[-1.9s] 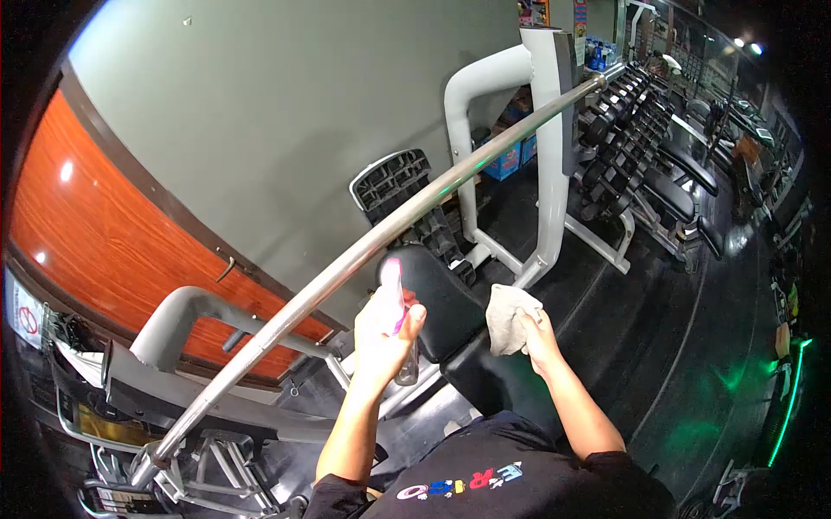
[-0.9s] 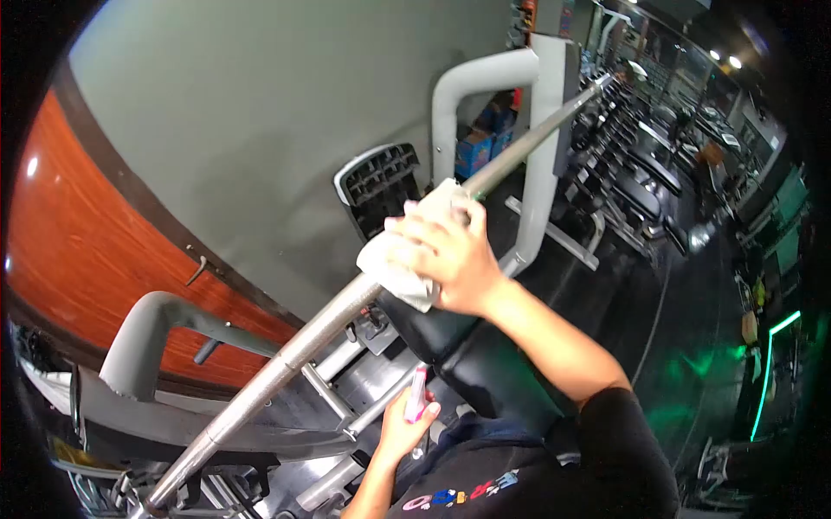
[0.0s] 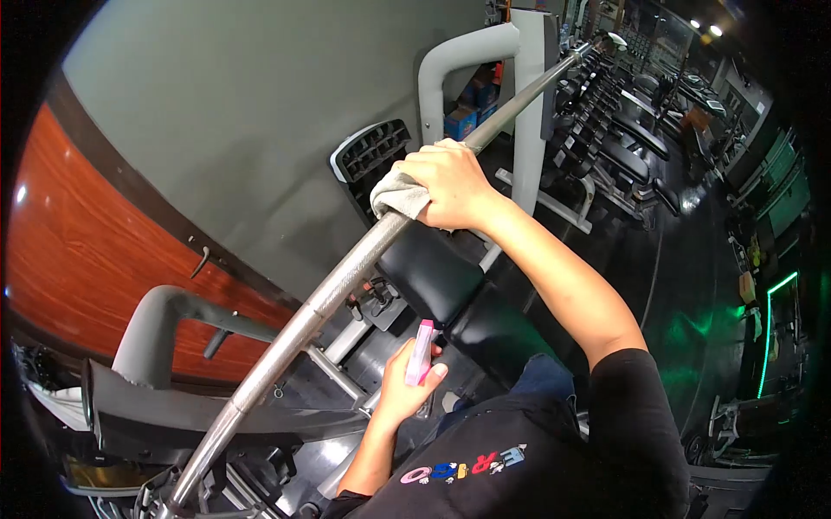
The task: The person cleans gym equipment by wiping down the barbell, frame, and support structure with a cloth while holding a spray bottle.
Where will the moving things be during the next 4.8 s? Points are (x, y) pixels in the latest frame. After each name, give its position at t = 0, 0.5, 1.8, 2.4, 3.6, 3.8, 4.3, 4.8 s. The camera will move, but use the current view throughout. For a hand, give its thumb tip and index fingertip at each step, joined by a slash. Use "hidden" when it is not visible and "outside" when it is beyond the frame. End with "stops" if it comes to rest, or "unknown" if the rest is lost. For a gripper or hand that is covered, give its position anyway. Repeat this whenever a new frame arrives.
clear spray bottle with pink nozzle: (421, 363) (395, 418) (422, 375) (446, 360) (531, 289) (534, 297) (526, 329) (510, 390)
off-white cleaning cloth: (405, 192) (411, 195) (429, 191) (438, 179) (496, 119) (486, 195) (511, 148) (374, 322)
left hand: (447, 369)/(436, 352) (418, 419)/(400, 392) (449, 375)/(420, 337) (471, 356)/(449, 342) (550, 272)/(522, 278) (552, 284)/(521, 285) (541, 317)/(500, 304) (534, 374)/(509, 367)
right hand: (408, 200)/(398, 176) (408, 202)/(402, 184) (440, 190)/(423, 177) (430, 183)/(422, 170) (484, 140)/(478, 119) (499, 223)/(488, 200) (528, 135)/(505, 138) (375, 282)/(354, 294)

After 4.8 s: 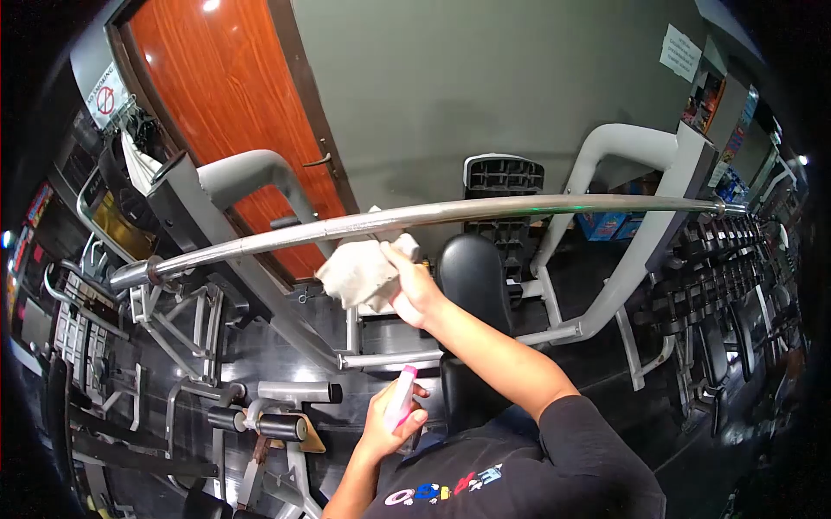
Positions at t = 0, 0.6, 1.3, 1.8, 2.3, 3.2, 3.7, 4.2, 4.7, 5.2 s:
clear spray bottle with pink nozzle: (404, 406) (455, 370) (588, 276) (569, 302) (528, 345) (528, 360) (542, 359) (590, 328) (629, 293) (636, 281)
off-white cleaning cloth: (364, 271) (615, 319) (623, 292) (672, 252) (566, 198) (663, 233) (569, 292) (615, 330) (637, 311) (674, 293)
left hand: (430, 413)/(423, 393) (480, 378)/(473, 359) (607, 279)/(592, 264) (592, 298)/(556, 266) (541, 337)/(503, 303) (544, 351)/(512, 324) (555, 349)/(523, 326) (607, 321)/(576, 290) (643, 287)/(610, 257) (644, 270)/(625, 241)
right hand: (385, 246)/(368, 245) (633, 323)/(627, 311) (633, 295)/(626, 292) (686, 262)/(682, 252) (536, 227)/(531, 213) (678, 234)/(671, 223) (573, 276)/(566, 258) (627, 320)/(619, 319) (652, 303)/(641, 297) (690, 286)/(681, 279)

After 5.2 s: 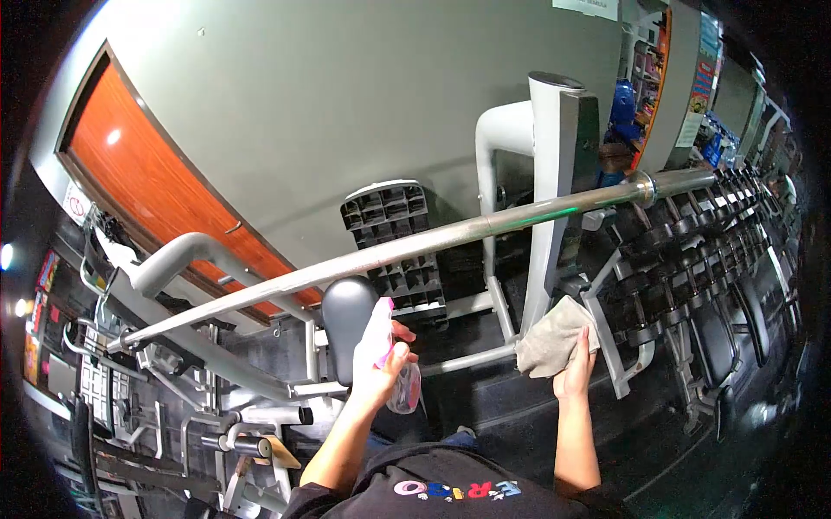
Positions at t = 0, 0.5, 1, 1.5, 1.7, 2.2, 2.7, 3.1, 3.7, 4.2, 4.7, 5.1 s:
clear spray bottle with pink nozzle: (392, 357) (414, 331) (417, 346) (356, 402) (354, 410) (355, 422) (329, 433) (349, 427) (376, 410) (460, 346) (437, 379) (399, 424)
off-white cleaning cloth: (556, 337) (540, 311) (592, 258) (379, 298) (442, 336) (415, 270) (484, 307) (376, 294) (497, 348) (567, 384) (576, 310) (522, 223)
left hand: (404, 343)/(387, 303) (443, 331)/(428, 323) (445, 347)/(433, 336) (370, 403)/(361, 371) (360, 410)/(360, 379) (362, 420)/(357, 380) (333, 426)/(319, 388) (357, 424)/(349, 396) (388, 406)/(378, 372) (482, 337)/(477, 313) (461, 376)/(457, 352) (413, 416)/(406, 394)
right hand: (583, 328)/(578, 312) (571, 299)/(558, 284) (604, 271)/(608, 246) (380, 327)/(359, 307) (453, 317)/(449, 306) (409, 281)/(414, 262) (502, 296)/(497, 285) (386, 308)/(375, 280) (501, 343)/(499, 328) (577, 373)/(574, 366) (606, 309)/(595, 291) (478, 248)/(481, 213)

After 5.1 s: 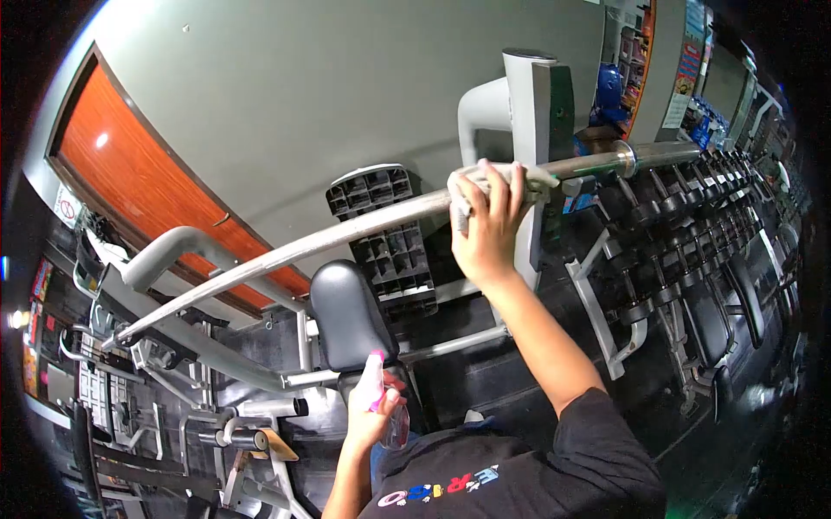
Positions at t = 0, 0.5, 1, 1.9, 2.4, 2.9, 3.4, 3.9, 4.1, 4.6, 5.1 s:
clear spray bottle with pink nozzle: (384, 400) (394, 400) (394, 408) (366, 432) (386, 424) (363, 443) (360, 438) (400, 398) (443, 372) (434, 381) (455, 347)
off-white cleaning cloth: (499, 189) (462, 292) (502, 316) (371, 238) (519, 303) (499, 214) (390, 357) (498, 358) (505, 345) (505, 359) (518, 367)
left hand: (398, 390)/(391, 369) (407, 397)/(399, 362) (402, 406)/(397, 376) (372, 439)/(379, 414) (399, 428)/(400, 412) (372, 448)/(376, 428) (365, 440)/(371, 417) (412, 391)/(399, 355) (461, 373)/(454, 327) (449, 382)/(437, 345) (474, 351)/(462, 305)
right hand: (456, 216)/(457, 179) (472, 284)/(460, 280) (522, 309)/(513, 308) (373, 289)/(353, 268) (528, 301)/(525, 297) (505, 211)/(501, 200) (382, 337)/(375, 335) (512, 342)/(502, 343) (523, 333)/(513, 331) (517, 346)/(510, 350) (531, 354)/(520, 355)

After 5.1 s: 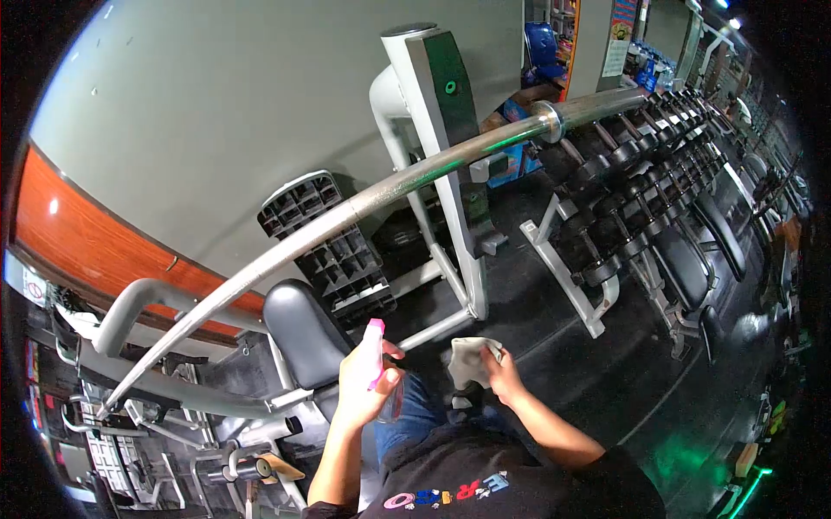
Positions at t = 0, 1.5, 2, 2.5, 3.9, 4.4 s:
clear spray bottle with pink nozzle: (380, 370) (361, 332) (378, 312) (471, 273) (450, 333) (457, 326)
off-white cleaning cloth: (473, 362) (393, 179) (446, 253) (568, 94) (543, 135) (531, 207)
left hand: (398, 372)/(383, 323) (377, 343)/(379, 327) (397, 324)/(399, 312) (494, 280)/(484, 268) (466, 335)/(459, 297) (471, 328)/(462, 279)
right hand: (483, 347)/(473, 349) (380, 223)/(367, 190) (443, 242)/(440, 229) (549, 125)/(552, 97) (537, 162)/(532, 142) (556, 187)/(537, 184)

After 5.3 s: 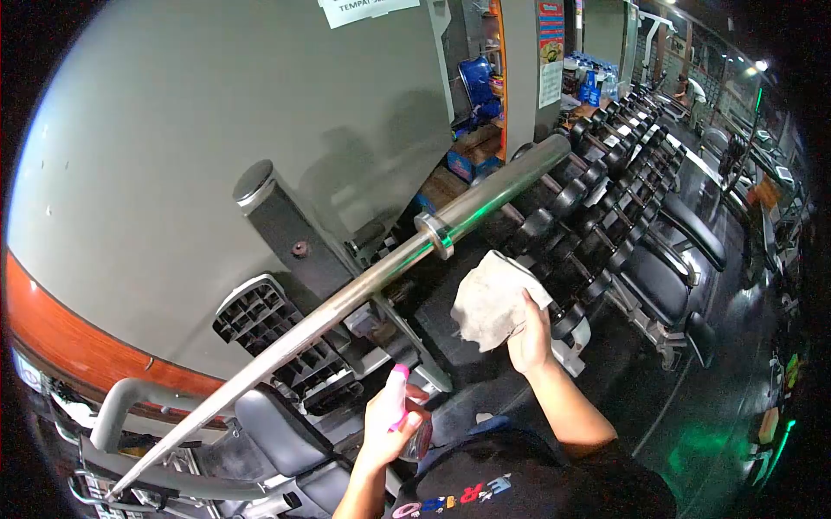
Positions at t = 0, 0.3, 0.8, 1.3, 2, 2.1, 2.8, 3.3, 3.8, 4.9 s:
clear spray bottle with pink nozzle: (406, 413) (435, 392) (428, 401) (442, 385) (511, 293) (516, 286) (534, 298) (495, 373) (456, 405) (504, 370)
off-white cleaning cloth: (496, 300) (536, 162) (487, 296) (523, 332) (567, 268) (577, 255) (576, 143) (505, 240) (519, 207) (517, 235)
left hand: (421, 415)/(407, 369) (452, 394)/(444, 366) (442, 403)/(437, 382) (461, 392)/(450, 342) (529, 277)/(512, 285) (542, 278)/(516, 275) (557, 292)/(534, 286) (516, 364)/(498, 359) (467, 393)/(455, 383) (522, 363)/(492, 342)
right hand: (529, 290)/(512, 274) (521, 185)/(521, 155) (502, 285)/(483, 282) (542, 313)/(525, 312) (578, 254)/(566, 253) (590, 241)/(577, 239) (560, 160)/(558, 139) (504, 253)/(495, 249) (515, 214)/(522, 192) (522, 174)/(494, 198)

